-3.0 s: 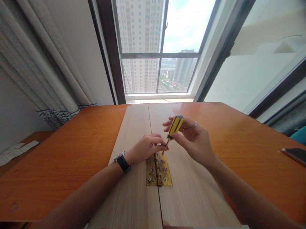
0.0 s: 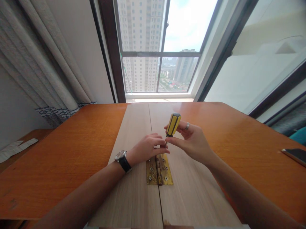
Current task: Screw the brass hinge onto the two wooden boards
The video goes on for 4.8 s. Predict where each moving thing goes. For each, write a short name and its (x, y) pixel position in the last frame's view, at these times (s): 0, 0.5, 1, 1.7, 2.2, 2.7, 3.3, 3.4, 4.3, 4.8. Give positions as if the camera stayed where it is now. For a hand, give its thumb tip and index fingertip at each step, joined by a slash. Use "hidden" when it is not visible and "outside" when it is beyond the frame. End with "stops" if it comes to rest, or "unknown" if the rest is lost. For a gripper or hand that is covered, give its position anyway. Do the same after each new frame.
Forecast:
left hand: (171, 153)/(167, 152) (170, 152)/(165, 155) (166, 150)/(166, 155) (166, 150)/(166, 155) (167, 151)/(164, 155) (168, 152)/(164, 154) (169, 154)/(163, 153) (169, 153)/(164, 153) (168, 152)/(164, 155) (164, 152)/(166, 155)
right hand: (164, 140)/(166, 133) (170, 135)/(164, 124) (168, 136)/(167, 120) (168, 138)/(165, 126) (166, 139)/(164, 128) (167, 140)/(165, 127) (167, 138)/(163, 128) (166, 139)/(163, 129) (168, 136)/(166, 125) (170, 135)/(164, 121)

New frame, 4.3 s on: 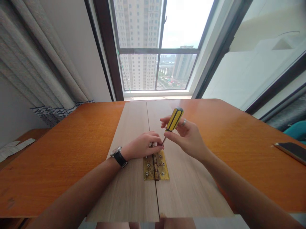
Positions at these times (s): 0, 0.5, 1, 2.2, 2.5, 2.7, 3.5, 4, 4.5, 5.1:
yellow and black screwdriver: (172, 123) (166, 123) (170, 124) (174, 123) (169, 121) (172, 121) (174, 122) stops
right hand: (163, 133)/(162, 122) (165, 131)/(160, 118) (164, 133)/(162, 124) (165, 130)/(165, 118) (167, 128)/(165, 112) (170, 127)/(167, 114) (172, 125)/(169, 108) (166, 128)/(168, 109) (171, 125)/(169, 108) (171, 124)/(170, 108)

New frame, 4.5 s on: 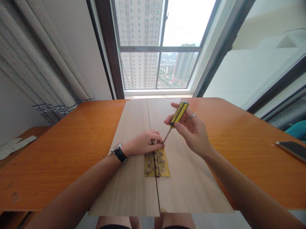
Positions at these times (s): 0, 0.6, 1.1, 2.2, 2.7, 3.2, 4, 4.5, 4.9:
right hand: (173, 123)/(171, 106) (173, 122)/(172, 106) (171, 122)/(170, 109) (173, 121)/(173, 103) (167, 124)/(171, 107) (172, 123)/(172, 106) (172, 123)/(170, 108) (169, 122)/(167, 114) (172, 121)/(172, 103)

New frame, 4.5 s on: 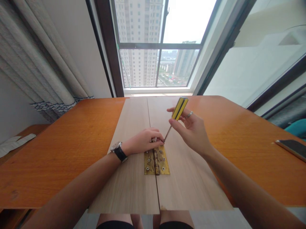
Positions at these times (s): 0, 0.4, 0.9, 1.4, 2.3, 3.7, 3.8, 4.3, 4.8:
yellow and black screwdriver: (176, 114) (174, 113) (182, 112) (168, 121) (168, 123) (179, 131) (178, 133) (182, 133) (183, 135)
small silver screw: (163, 142) (162, 142) (162, 140) (156, 129) hidden hidden hidden hidden hidden
left hand: (163, 144)/(162, 146) (163, 143)/(161, 146) (163, 141)/(161, 143) (157, 132)/(156, 134) (155, 134)/(157, 136) (154, 136)/(157, 139) stops
right hand: (169, 120)/(167, 112) (172, 119)/(173, 101) (180, 115)/(184, 98) (167, 126)/(166, 109) (166, 129)/(165, 115) (169, 138)/(188, 101) (170, 139)/(182, 111) (191, 122)/(192, 130) (201, 116)/(190, 123)

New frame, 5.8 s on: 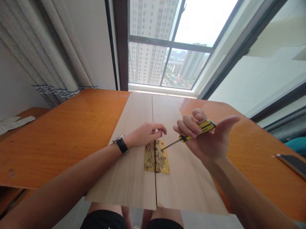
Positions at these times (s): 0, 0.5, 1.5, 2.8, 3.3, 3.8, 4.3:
yellow and black screwdriver: (191, 134) (191, 132) (198, 136) (188, 129) (186, 130) (186, 126) (195, 137)
left hand: (159, 133)/(165, 137) (156, 128)/(158, 125) (150, 123)/(156, 120) (149, 123)/(153, 119) (150, 123)/(154, 121) (150, 123)/(153, 121) (150, 120)/(154, 123)
right hand: (235, 114)/(199, 125) (241, 113)/(202, 126) (226, 105)/(211, 138) (180, 122)/(195, 120) (184, 125)/(181, 114) (187, 117)/(192, 108) (197, 122)/(194, 125)

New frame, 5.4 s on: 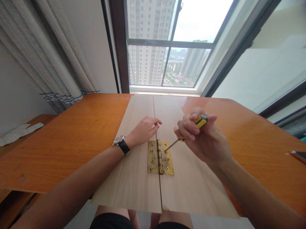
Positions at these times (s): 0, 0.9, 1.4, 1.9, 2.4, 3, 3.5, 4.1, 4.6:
yellow and black screwdriver: (189, 131) (191, 131) (198, 140) (197, 135) (197, 140) (193, 134) (188, 130) (190, 128) (186, 130)
left hand: (159, 125)/(162, 126) (159, 129)/(161, 131) (157, 129)/(162, 131) (159, 130)/(162, 131) stops
right hand: (213, 112)/(195, 123) (210, 116)/(199, 129) (189, 130)/(193, 136) (192, 122)/(213, 113) (216, 116)/(212, 131) (209, 118)/(203, 119) (198, 116)/(200, 120) (209, 104)/(199, 116) (207, 105)/(195, 117)

